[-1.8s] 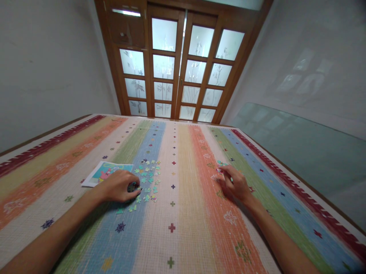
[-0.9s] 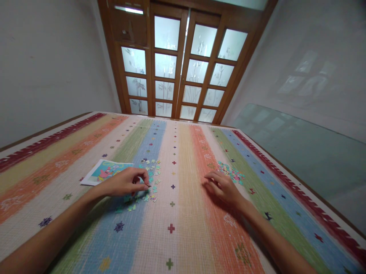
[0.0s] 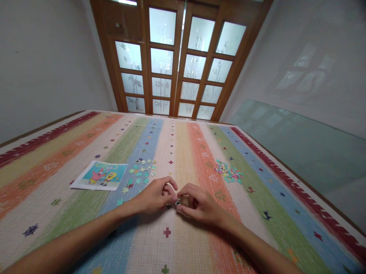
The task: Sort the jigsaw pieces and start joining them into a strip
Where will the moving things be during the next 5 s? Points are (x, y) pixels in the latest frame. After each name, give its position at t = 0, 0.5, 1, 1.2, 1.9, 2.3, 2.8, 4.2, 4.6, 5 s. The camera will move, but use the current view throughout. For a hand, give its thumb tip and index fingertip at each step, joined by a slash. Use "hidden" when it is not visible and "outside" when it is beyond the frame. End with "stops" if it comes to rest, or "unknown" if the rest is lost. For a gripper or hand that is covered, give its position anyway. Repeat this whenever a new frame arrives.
white and navy jigsaw piece: (139, 161) (139, 161) (138, 161) (139, 160) (173, 187) (178, 198) (178, 198) (177, 200) (177, 205) (177, 205)
left hand: (177, 200)/(176, 194) (155, 168)/(157, 168) (140, 163)/(139, 163) (140, 163)/(137, 163) (173, 193)/(172, 188) (184, 204)/(175, 199) (175, 198)/(176, 202) (171, 200)/(176, 199) (140, 167)/(149, 168) (136, 173)/(142, 173)
right hand: (179, 208)/(178, 201) (181, 203)/(178, 198) (183, 205)/(181, 201) (184, 203)/(180, 200) (181, 200)/(178, 200) (182, 197)/(182, 201) (182, 195)/(181, 199) (184, 206)/(179, 207) stops

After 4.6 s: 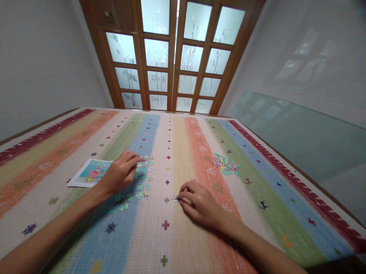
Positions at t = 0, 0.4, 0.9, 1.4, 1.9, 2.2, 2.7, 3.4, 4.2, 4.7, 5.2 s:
pale multicolored jigsaw piece: hidden hidden hidden hidden (146, 165) (155, 178) (170, 198) stops
left hand: (136, 163)/(146, 164) (133, 169)/(139, 169) (136, 168)/(140, 168) (144, 164)/(148, 163) (145, 165)/(144, 165) (155, 179)/(159, 180) (171, 204)/(169, 200) (169, 200)/(173, 202) (170, 201)/(171, 200) (163, 188)/(166, 187) (146, 159)/(148, 158)

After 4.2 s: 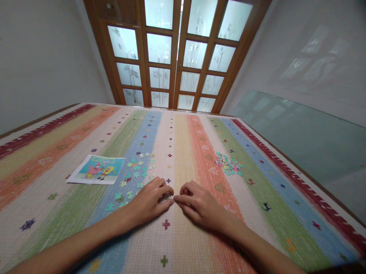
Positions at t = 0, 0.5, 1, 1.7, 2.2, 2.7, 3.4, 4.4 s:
yellow patterned jigsaw piece: (153, 155) (153, 155) (153, 155) (152, 155) (170, 196) stops
left hand: (171, 199)/(172, 199) (164, 187)/(168, 185) (147, 157)/(149, 156) (152, 155)/(153, 156) (169, 198)/(170, 199) (168, 202)/(167, 200) (169, 200)/(169, 204) (141, 182)/(141, 183)

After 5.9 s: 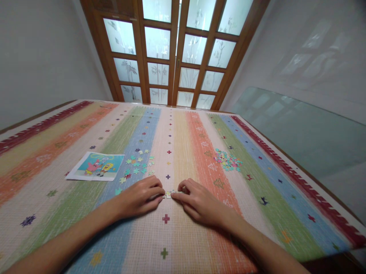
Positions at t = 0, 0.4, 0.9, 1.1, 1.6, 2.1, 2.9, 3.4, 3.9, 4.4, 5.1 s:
left hand: (161, 198)/(166, 199) (164, 197)/(168, 198) (163, 196)/(167, 198) (163, 196)/(166, 198) (162, 195)/(166, 195) (163, 196)/(164, 196) (163, 197)/(166, 198) (163, 197)/(165, 197) (160, 189)/(162, 189) (133, 167)/(132, 170) (138, 191)/(134, 189)
right hand: (183, 201)/(171, 198) (183, 201)/(171, 198) (186, 195)/(179, 193) (184, 198)/(177, 193) (182, 200)/(174, 198) (179, 204)/(172, 201) (185, 195)/(180, 198) (184, 196)/(181, 196) stops

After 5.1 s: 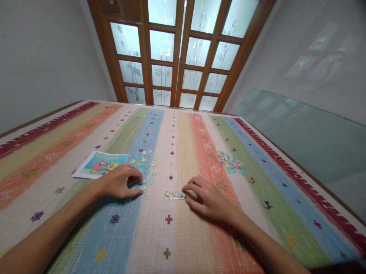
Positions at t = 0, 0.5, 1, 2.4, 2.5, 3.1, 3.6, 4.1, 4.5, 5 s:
green jigsaw piece: hidden hidden hidden hidden hidden (143, 159) (148, 161) (179, 199) (186, 195) (190, 195)
left hand: (141, 191)/(137, 188) (132, 169)/(131, 172) (127, 160)/(127, 160) (139, 163)/(139, 160) (141, 162)/(141, 159) (144, 160)/(143, 159) (148, 163)/(148, 163) (178, 198)/(176, 198) (167, 196)/(172, 190) (161, 199)/(165, 194)
right hand: (189, 198)/(184, 196) (189, 198)/(184, 197) (189, 198)/(183, 197) (189, 198)/(183, 197) (189, 198)/(183, 197) (189, 198)/(183, 197) (189, 196)/(184, 193) (181, 207)/(179, 197) (187, 200)/(185, 197) (193, 198)/(190, 197)

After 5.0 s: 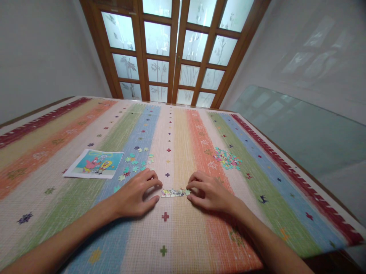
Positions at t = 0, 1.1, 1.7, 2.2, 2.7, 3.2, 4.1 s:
left hand: (157, 197)/(162, 192) (160, 196)/(163, 196) (158, 197)/(163, 194) (124, 153)/(123, 155) (122, 157)/(122, 159) (123, 160)/(124, 161) (129, 162)/(129, 162)

